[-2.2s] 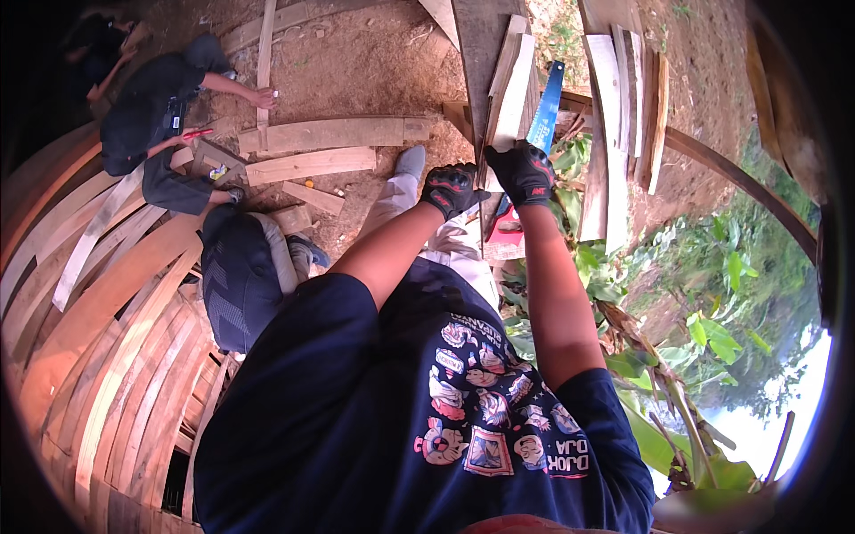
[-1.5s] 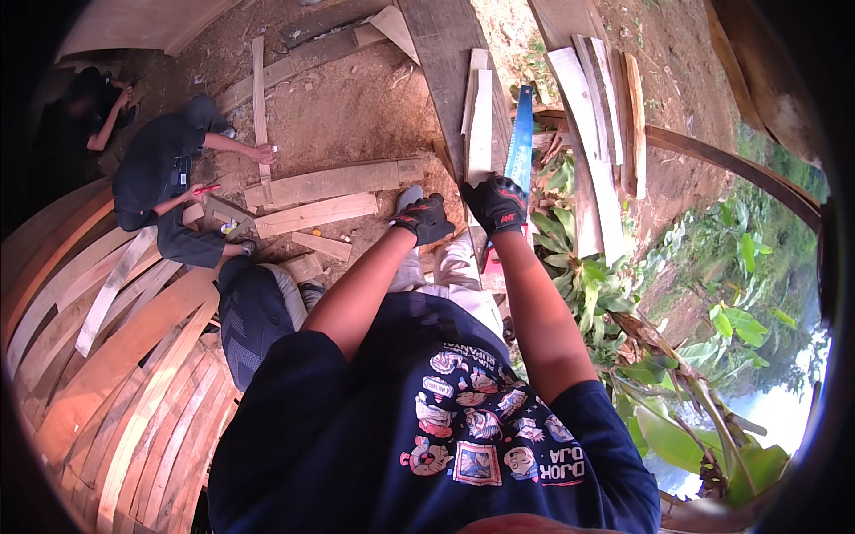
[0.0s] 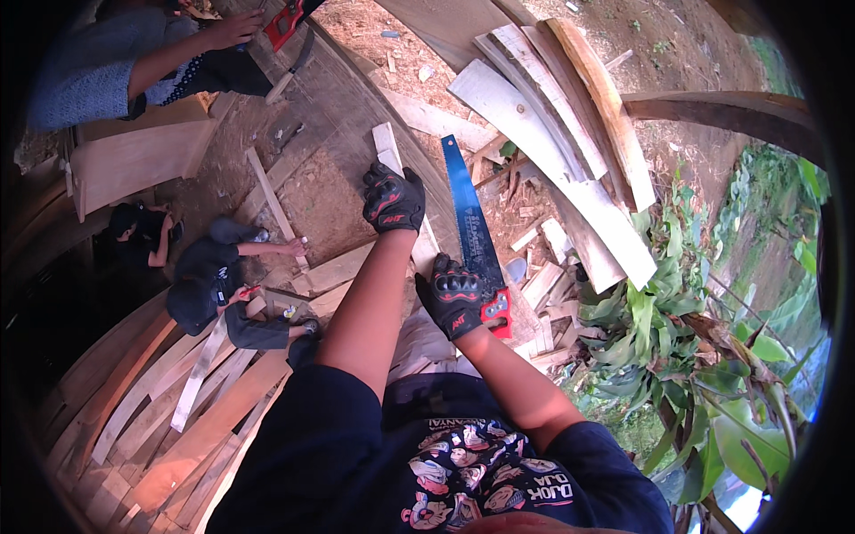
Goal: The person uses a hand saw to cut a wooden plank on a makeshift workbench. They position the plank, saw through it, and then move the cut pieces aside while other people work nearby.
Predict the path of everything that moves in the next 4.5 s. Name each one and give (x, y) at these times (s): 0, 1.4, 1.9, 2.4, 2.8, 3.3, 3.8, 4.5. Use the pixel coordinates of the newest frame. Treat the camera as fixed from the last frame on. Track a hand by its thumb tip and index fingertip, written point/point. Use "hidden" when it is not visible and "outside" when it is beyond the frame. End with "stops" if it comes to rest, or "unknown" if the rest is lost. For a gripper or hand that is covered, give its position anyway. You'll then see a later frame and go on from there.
hand saw with blue blade and red handle: (474, 238) (474, 238) (474, 238) (474, 238) (474, 238) (528, 216) (557, 271) (554, 265)
longer pale wooden strip: (414, 224) (416, 226) (426, 252) (426, 247) (426, 247) (426, 247) (426, 247) (434, 255)
left hand: (408, 172)/(382, 172) (415, 190)/(389, 190) (418, 184)/(389, 183) (412, 186)/(378, 185) (403, 186)/(365, 189) (386, 192)/(353, 193) (402, 176)/(367, 190) (424, 173)/(397, 178)
right hand: (423, 277)/(443, 261) (422, 273)/(439, 262) (479, 350)/(504, 313) (533, 347)/(554, 333) (549, 318)/(557, 316) (521, 244)/(525, 227) (538, 288)/(545, 277) (668, 315)/(668, 287)

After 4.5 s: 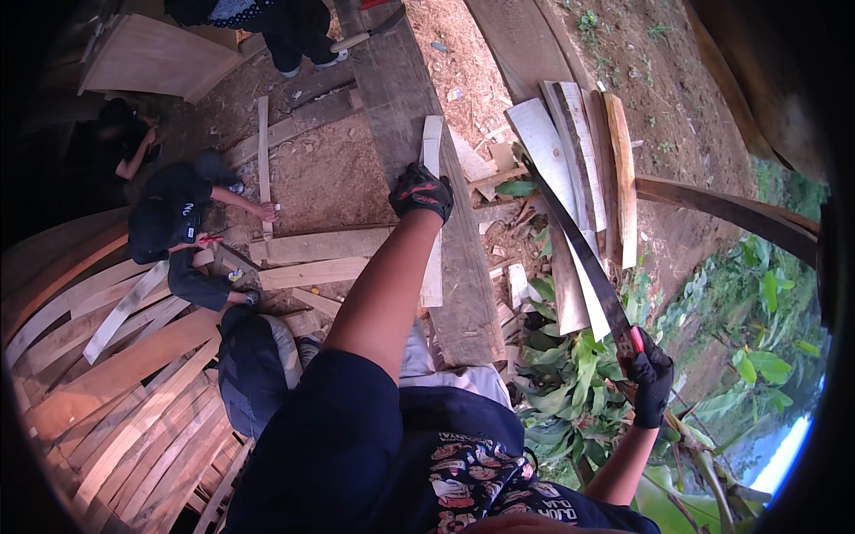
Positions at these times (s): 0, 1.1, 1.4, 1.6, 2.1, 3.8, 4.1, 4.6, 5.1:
hand saw with blue blade and red handle: (590, 267) (390, 133) (395, 134) (406, 126) (530, 292) hidden hidden (535, 474) hidden
longer pale wooden strip: (433, 254) (435, 261) (435, 261) (435, 261) (435, 261) (435, 261) (430, 261) (443, 278) (600, 161)
left hand: (444, 178)/(414, 174) (440, 179)/(412, 177) (441, 181)/(413, 178) (444, 179)/(416, 175) (442, 181)/(413, 172) (530, 185)/(501, 165) (445, 235)/(411, 203) (454, 267)/(436, 247) (597, 174)/(561, 159)
right hand: (638, 351)/(636, 332) (463, 144)/(454, 135) (493, 147)/(471, 137) (489, 142)/(482, 134) (543, 359)/(548, 343) (446, 456)/(454, 453) (461, 443)/(466, 440) (505, 439)/(499, 440) (483, 449)/(478, 450)

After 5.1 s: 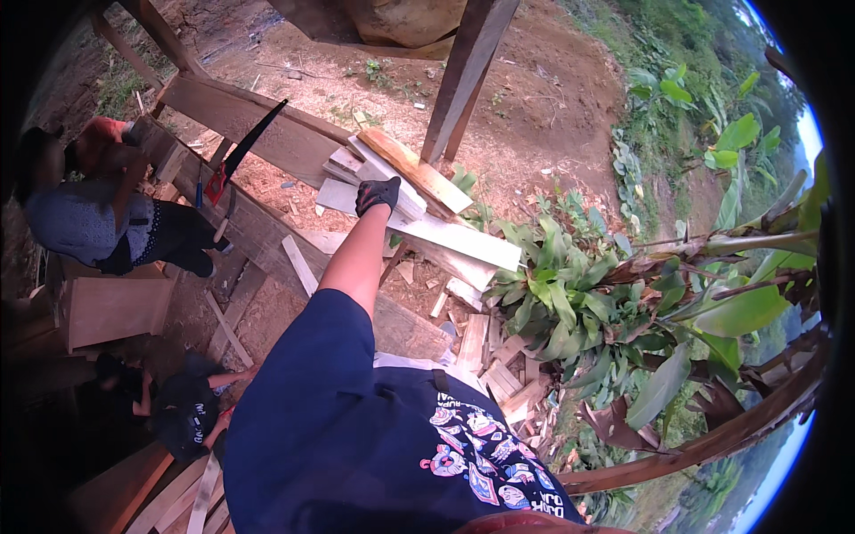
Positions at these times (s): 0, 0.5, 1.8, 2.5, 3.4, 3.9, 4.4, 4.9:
hand saw with blue blade and red handle: hidden hidden hidden (508, 347) (421, 298) (348, 250) (333, 253) (343, 258)
short pale wooden strip: (301, 266) (301, 266) (353, 276) (348, 275) (356, 269) (363, 271) (355, 260) (362, 270)
longer pale wooden strip: (389, 175) (405, 181) stops
left hand: (400, 182)/(378, 194) (376, 216)/(362, 222) (355, 295)/(342, 288) (341, 323)/(327, 322) (333, 265)/(321, 270) (339, 267)/(324, 263) stops
right hand: (520, 421)/(523, 427) (513, 419)/(517, 423) (507, 439)/(514, 439) (542, 368)/(542, 361) (480, 340)/(479, 322) (391, 279)/(393, 267) (371, 278)/(373, 267) (384, 287)/(385, 277)

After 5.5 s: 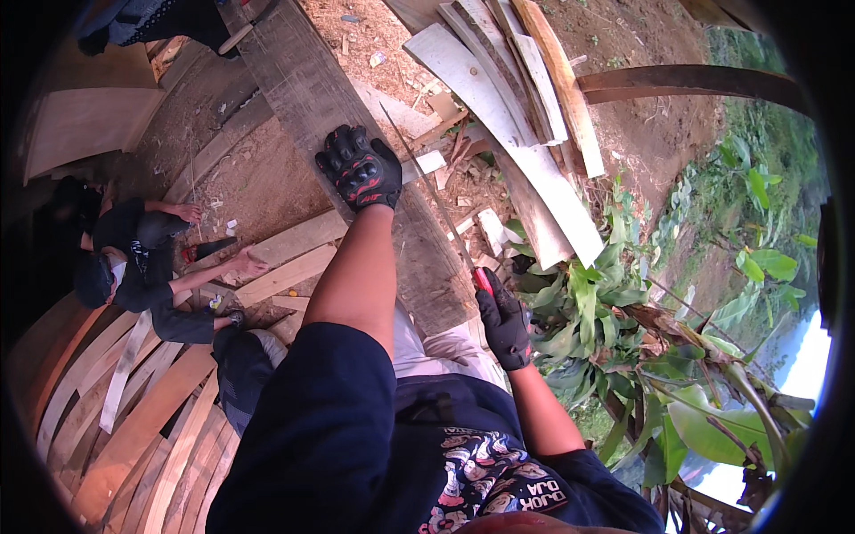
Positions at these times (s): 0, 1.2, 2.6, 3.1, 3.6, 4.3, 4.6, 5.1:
hand saw with blue blade and red handle: (441, 211) (487, 253) (419, 147) (416, 149) (417, 153) (396, 124) (388, 118) (393, 125)
short pale wooden strip: (414, 168) (391, 136) (398, 148) stops
left hand: (376, 142)/(361, 129) (400, 149)/(378, 133) (352, 122)/(323, 124) (363, 120)/(324, 117) (368, 121)/(340, 106) stops
right hand: (481, 294)/(484, 273) (507, 343)/(517, 313) (455, 224)/(466, 191) (455, 225)/(460, 195) (459, 230)/(464, 203) (430, 176)/(435, 153) (428, 178)/(432, 153) (435, 187)/(437, 162)

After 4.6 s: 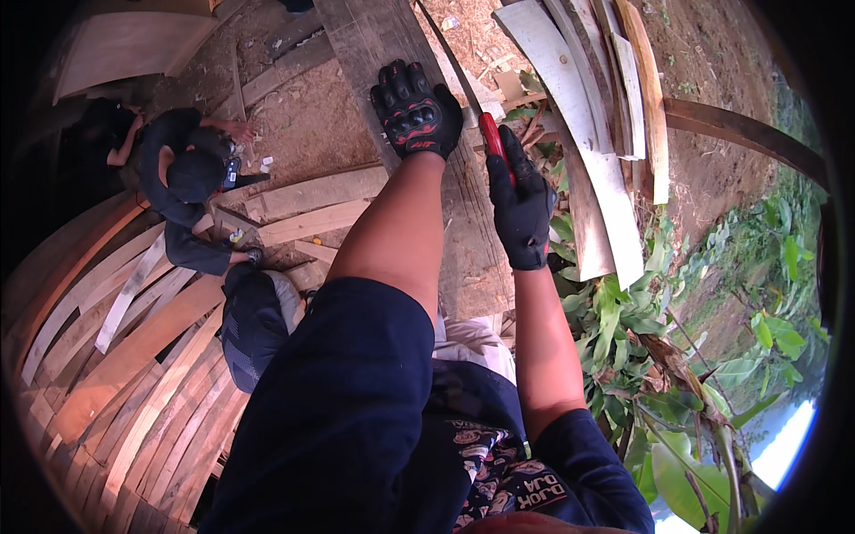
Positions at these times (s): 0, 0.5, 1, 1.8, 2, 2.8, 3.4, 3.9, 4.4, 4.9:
hand saw with blue blade and red handle: (466, 87) (471, 95) (500, 229) (514, 198) (509, 199) (528, 211) (506, 156) (487, 97) (512, 168) (518, 188)
left hand: (441, 88)/(413, 64) (442, 88)/(413, 62) (435, 86)/(410, 61) (454, 123)/(435, 117) (443, 108)/(426, 119) (440, 104)/(423, 111) (436, 108)/(424, 114) stops
right hand: (496, 161)/(505, 135) (502, 173)/(510, 146) (516, 310)/(528, 280) (540, 303)/(551, 272) (536, 305)/(546, 275) (553, 289)/(564, 257) (530, 233)/(537, 205) (505, 151)/(512, 128) (534, 238)/(544, 203) (537, 270)/(549, 235)

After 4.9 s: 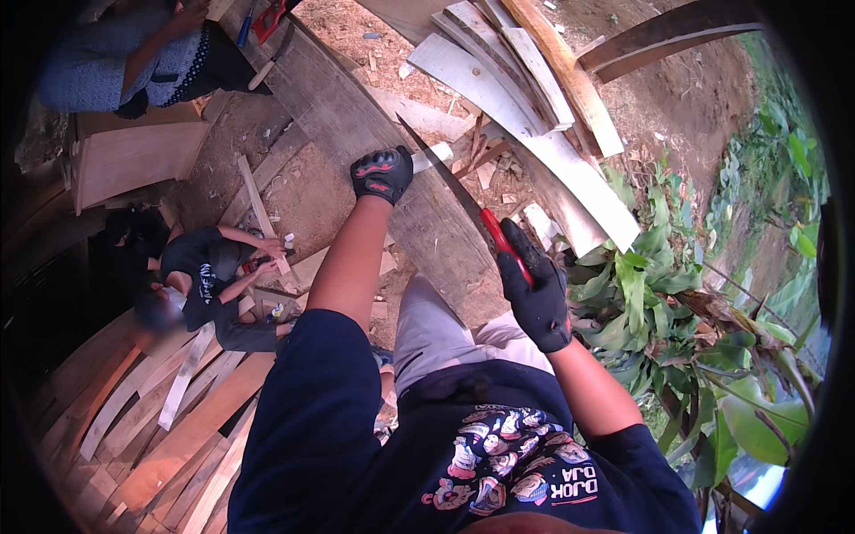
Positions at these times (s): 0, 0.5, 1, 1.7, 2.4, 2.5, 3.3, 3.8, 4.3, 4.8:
hand saw with blue blade and red handle: (461, 192) (421, 137) (417, 134) (413, 132) (418, 138) (413, 129) (404, 133) (411, 131) (443, 176) (454, 197)
right hand: (499, 252)/(504, 220) (445, 175)/(452, 152) (444, 170)/(448, 150) (438, 161)/(443, 141) (445, 168)/(450, 147) (431, 147)/(437, 130) (427, 161)/(433, 140) (423, 133)/(429, 139) (475, 242)/(482, 213) (495, 250)/(499, 216)

